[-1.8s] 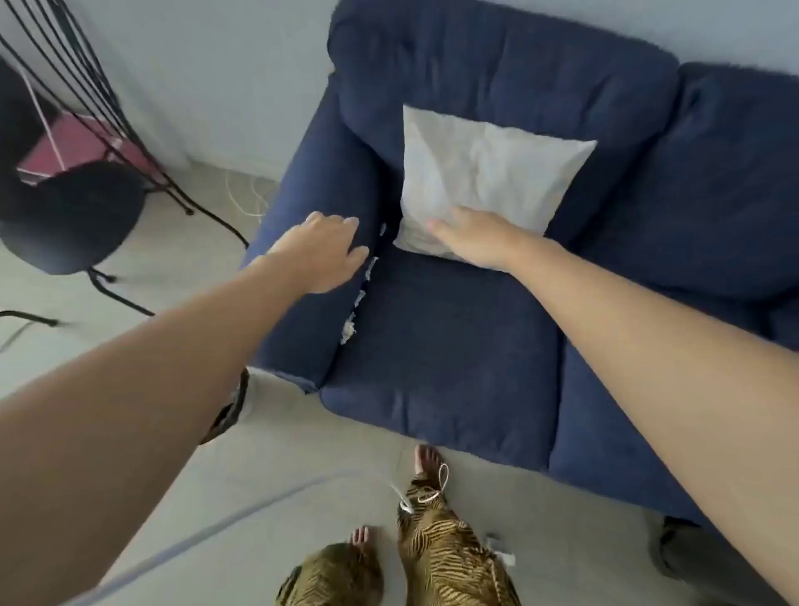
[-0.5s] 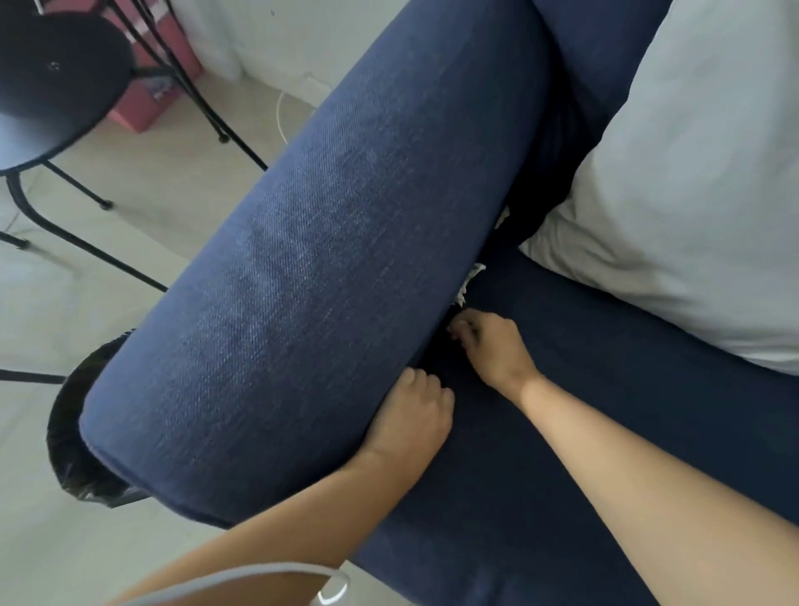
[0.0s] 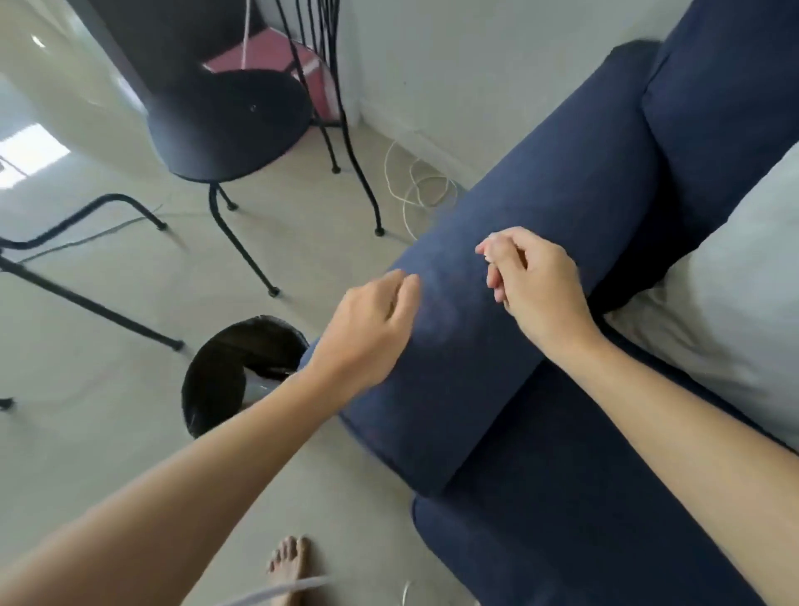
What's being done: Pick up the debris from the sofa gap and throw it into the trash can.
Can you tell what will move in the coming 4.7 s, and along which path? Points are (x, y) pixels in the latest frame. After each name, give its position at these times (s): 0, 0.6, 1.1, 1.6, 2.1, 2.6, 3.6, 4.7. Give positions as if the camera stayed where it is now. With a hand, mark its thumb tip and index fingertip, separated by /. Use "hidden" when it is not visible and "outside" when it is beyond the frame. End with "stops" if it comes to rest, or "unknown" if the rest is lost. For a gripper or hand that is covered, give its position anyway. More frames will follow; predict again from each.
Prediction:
crumpled tissue scraps: hidden (246, 382) (269, 397) stops
small tissue scrap: hidden (299, 348) (285, 374) stops
small tissue scrap: (554, 336) (554, 336) (554, 336) (554, 336) (554, 336) (567, 323) hidden (235, 305)
crumpled tissue scraps: (588, 286) (588, 286) (588, 286) (588, 286) (588, 286) (588, 286) hidden (256, 274)
left hand: (410, 277)/(398, 313) (193, 364)/(190, 375) (147, 403)/(157, 402) (201, 269)/(220, 264) (552, 308)/(564, 272) (559, 358)/(579, 327) (551, 357)/(564, 329) (190, 310)/(209, 306)
right hand: (500, 240)/(479, 259) (241, 357)/(237, 364) (229, 367)/(267, 356) (252, 252)/(278, 223) (710, 270)/(711, 240) (649, 329)/(645, 317) (611, 287)/(596, 293) (287, 273)/(278, 280)

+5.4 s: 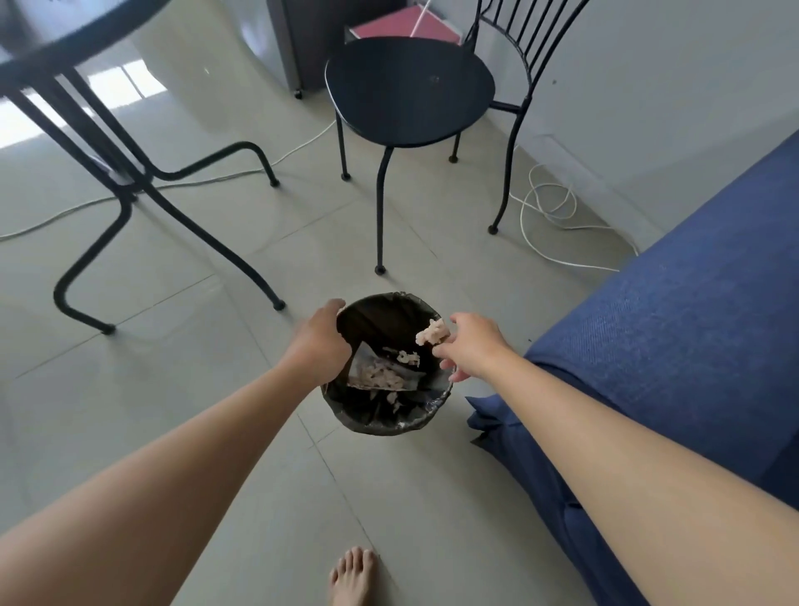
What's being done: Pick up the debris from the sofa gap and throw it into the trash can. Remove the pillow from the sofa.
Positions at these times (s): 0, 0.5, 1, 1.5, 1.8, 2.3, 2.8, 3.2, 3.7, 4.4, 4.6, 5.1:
crumpled tissue scraps: (432, 332) (409, 353) stops
left hand: (334, 334)/(340, 298) (507, 246)/(474, 222) outside outside outside outside outside outside outside outside outside outside
right hand: (439, 347)/(441, 327) (545, 243)/(574, 209) outside outside outside outside outside outside outside outside outside outside

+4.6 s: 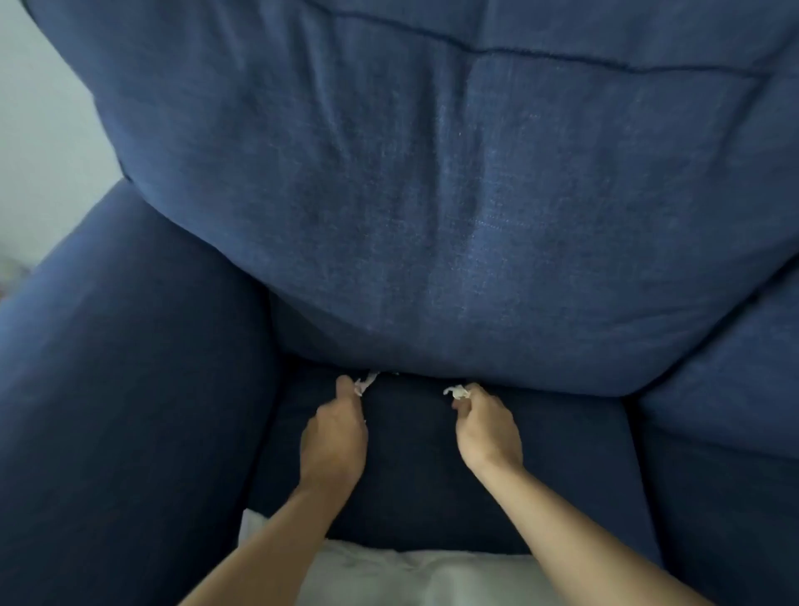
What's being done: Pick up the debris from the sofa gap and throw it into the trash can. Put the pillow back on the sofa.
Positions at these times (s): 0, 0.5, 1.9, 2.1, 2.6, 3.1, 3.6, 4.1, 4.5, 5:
white pillow: (412, 578) (412, 578) (412, 578) (412, 578) (412, 578) (412, 578) (412, 578) (412, 578) (412, 578) outside
twisted white tissue strip: (365, 384) (349, 403) (305, 384) (130, 399) hidden outside outside hidden hidden hidden
beige tissue clump: (457, 392) hidden (422, 409) (288, 413) outside outside outside hidden hidden hidden
left hand: (348, 404)/(351, 406) (314, 437)/(334, 409) (321, 369)/(326, 381) (182, 365)/(194, 380) outside outside outside unknown
right hand: (468, 393)/(459, 404) (468, 452)/(439, 467) (416, 396)/(412, 383) (287, 392)/(287, 377) outside outside outside unknown

